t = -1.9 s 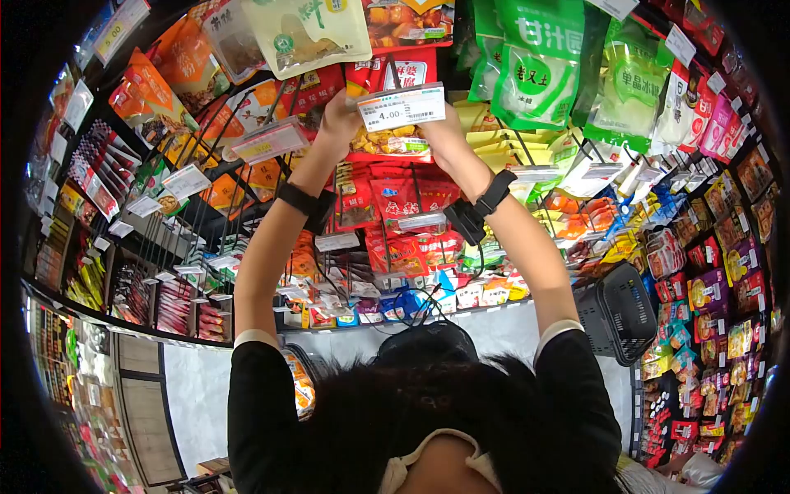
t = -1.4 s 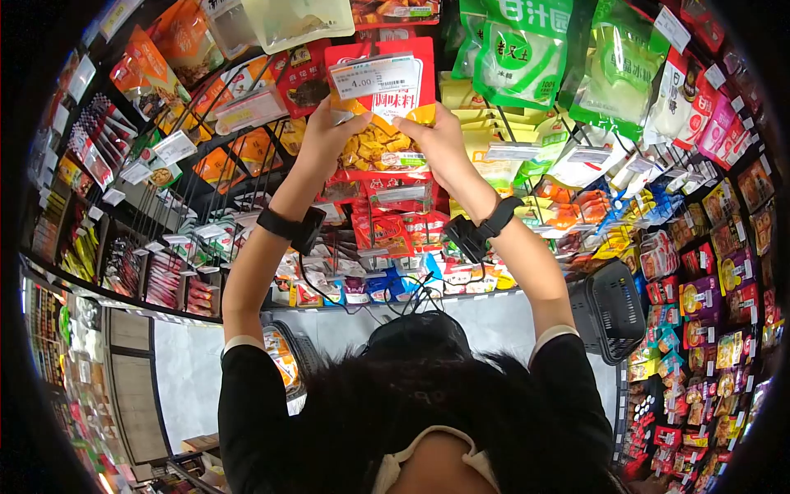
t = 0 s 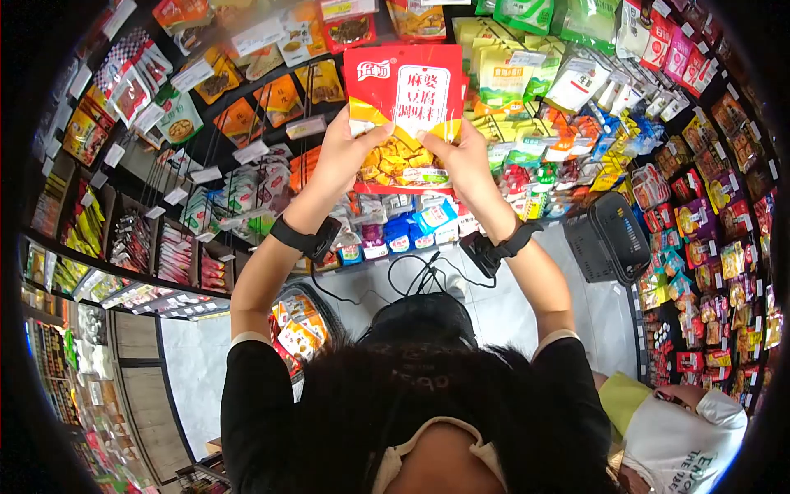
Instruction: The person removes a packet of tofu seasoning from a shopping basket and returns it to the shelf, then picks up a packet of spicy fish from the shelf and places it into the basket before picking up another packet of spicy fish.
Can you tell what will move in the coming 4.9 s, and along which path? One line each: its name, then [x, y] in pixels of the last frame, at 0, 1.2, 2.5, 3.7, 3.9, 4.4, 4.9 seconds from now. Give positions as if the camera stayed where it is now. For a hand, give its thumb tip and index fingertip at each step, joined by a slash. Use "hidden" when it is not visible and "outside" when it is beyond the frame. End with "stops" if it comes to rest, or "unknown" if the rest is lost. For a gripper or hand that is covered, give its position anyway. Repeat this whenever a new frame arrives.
red and yellow mapo tofu seasoning packet: [402, 120] [301, 355] [271, 351] [265, 335] stops
left hand: [392, 126]/[385, 106] [280, 370]/[285, 360] [265, 359]/[265, 357] [262, 359]/[262, 355] [267, 363]/[269, 360] [287, 366]/[293, 363] [285, 333]/[291, 329]
right hand: [424, 134]/[427, 118] [303, 370]/[305, 358] [265, 350]/[269, 348] [273, 341]/[277, 338] [277, 345]/[281, 341] [318, 371]/[324, 362] [366, 350]/[371, 343]

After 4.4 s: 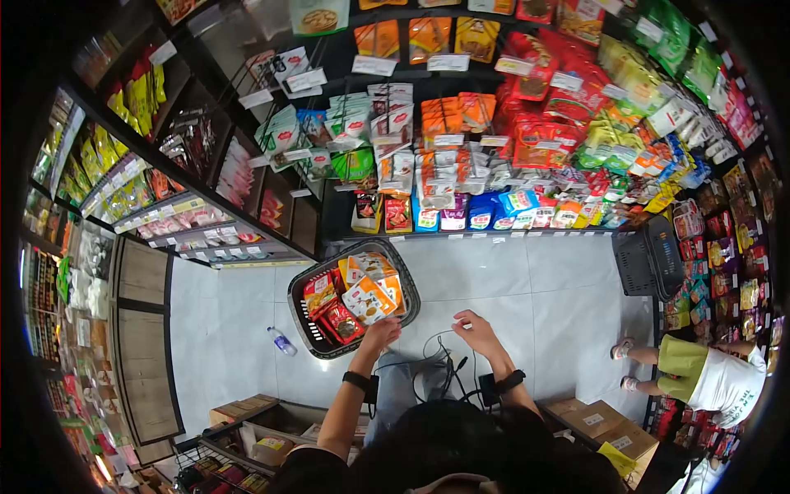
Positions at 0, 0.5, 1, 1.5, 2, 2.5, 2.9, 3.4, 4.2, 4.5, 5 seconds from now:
red spicy seasoning packet with white lettering: [570, 104] [570, 104] [570, 104] [570, 104] [570, 104] [570, 104] [569, 100] [575, 111] [581, 117] [583, 119] [585, 132]
left hand: [393, 323]/[398, 321] [438, 273]/[441, 270] [495, 190]/[498, 190] [515, 153]/[515, 151] [544, 141]/[543, 141] [559, 117]/[555, 116] [563, 100]/[550, 89] [579, 103]/[571, 99] [584, 110]/[579, 109] [588, 112]/[583, 112] [589, 127]/[583, 128]
right hand: [454, 327]/[458, 318] [516, 304]/[518, 298] [548, 226]/[549, 223] [590, 160]/[586, 160] [599, 146]/[596, 146] [596, 125]/[599, 122] [596, 112]/[599, 110] [599, 117]/[595, 114] [600, 126]/[597, 117] [602, 130]/[598, 122] [605, 144]/[601, 136]

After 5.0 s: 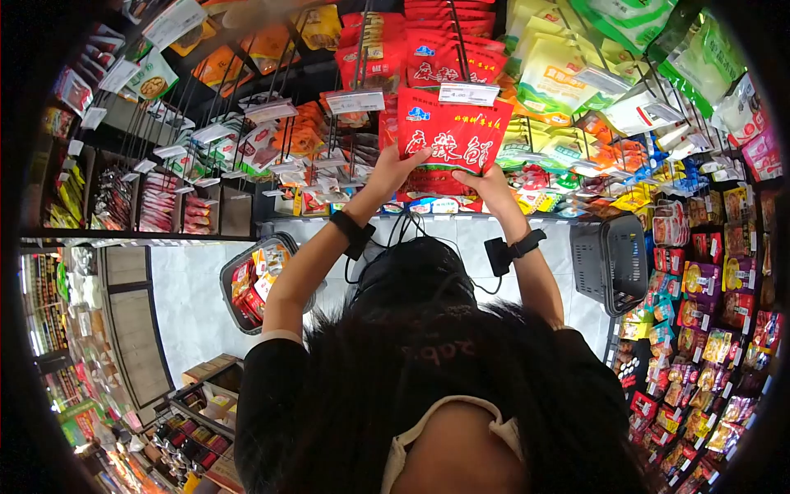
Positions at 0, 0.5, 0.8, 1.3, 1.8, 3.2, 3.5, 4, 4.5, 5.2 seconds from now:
red spicy seasoning packet with white lettering: [449, 144] [399, 182] [350, 224] [297, 296] [327, 338] [239, 361] [232, 352] [216, 301] [223, 285] [253, 288]
left hand: [427, 151]/[427, 149] [379, 190]/[382, 186] [338, 228]/[342, 225] [290, 297]/[297, 292] [318, 335]/[325, 329] [235, 363]/[242, 356] [228, 354]/[235, 348] [210, 304]/[215, 302] [221, 293]/[225, 286] [249, 299]/[249, 294]
right hand: [455, 175]/[458, 159] [410, 206]/[413, 192] [365, 247]/[368, 228] [313, 314]/[316, 298] [340, 352]/[343, 336] [248, 375]/[250, 363] [239, 366]/[241, 355] [219, 309]/[222, 303] [225, 288]/[228, 283] [255, 289]/[258, 286]

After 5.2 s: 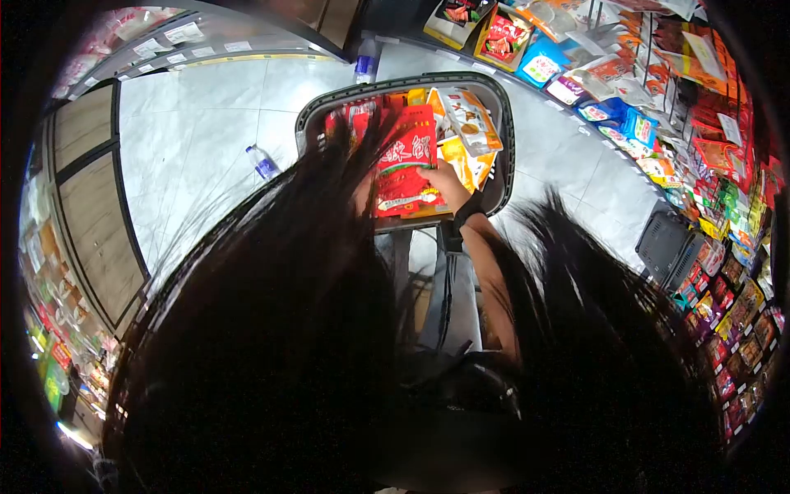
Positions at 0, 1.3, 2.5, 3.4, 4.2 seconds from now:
red spicy seasoning packet with white lettering: [399, 161] [396, 137] stops
left hand: [372, 177]/[373, 166] [374, 187]/[381, 182] [667, 340]/[663, 328] [761, 240]/[757, 233] unknown
right hand: [416, 169]/[417, 162] [487, 194]/[492, 186] [646, 333]/[651, 325] [738, 260]/[739, 255] unknown

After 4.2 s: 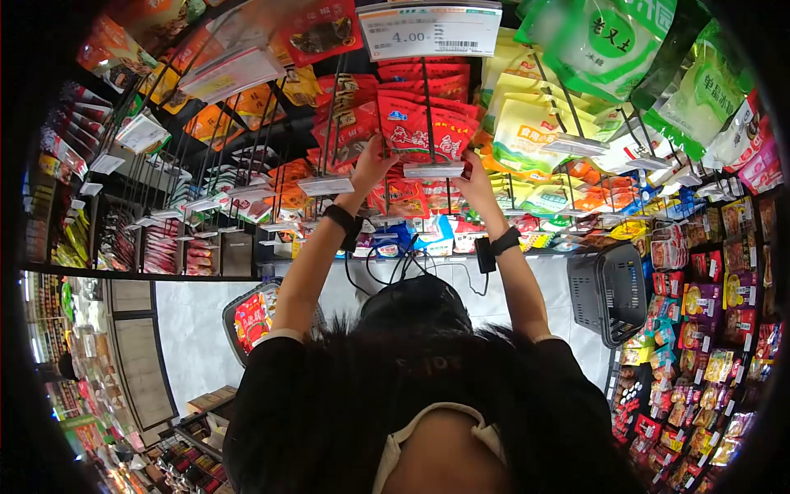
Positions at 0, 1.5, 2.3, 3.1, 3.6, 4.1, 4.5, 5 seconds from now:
red spicy seasoning packet with white lettering: [425, 133] [427, 158] [430, 197] [408, 234] [317, 278] [275, 324] [300, 364] [281, 388]
left hand: [397, 155]/[387, 137] [410, 186]/[406, 174] [409, 223]/[403, 213] [389, 259]/[382, 254] [308, 297]/[306, 290] [273, 339]/[272, 332] [296, 373]/[292, 361] [281, 393]/[279, 385]
right hand: [451, 173]/[461, 153] [442, 191]/[448, 178] [444, 227]/[453, 214] [425, 261]/[433, 247] [340, 299]/[348, 285] [297, 341]/[304, 328] [316, 380]/[321, 368] [300, 399]/[307, 386]

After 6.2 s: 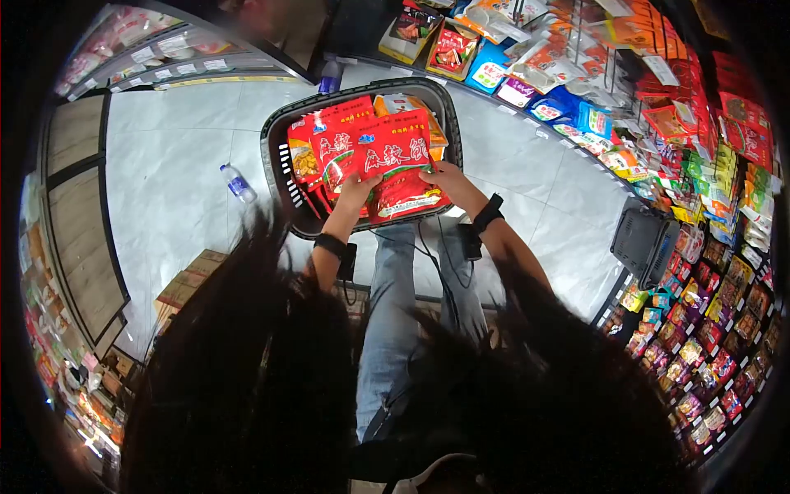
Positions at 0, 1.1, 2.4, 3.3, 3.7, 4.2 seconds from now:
red spicy seasoning packet with white lettering: [396, 162] [389, 131] stops
left hand: [380, 175]/[375, 169] [370, 177]/[365, 166] [664, 220]/[658, 210] [740, 179]/[734, 172] [729, 135]/[729, 114] [741, 140]/[744, 114]
right hand: [419, 174]/[417, 169] [446, 177]/[445, 170] [628, 261]/[627, 254] [733, 194]/[730, 188] [739, 158]/[739, 153] [744, 156]/[741, 144]

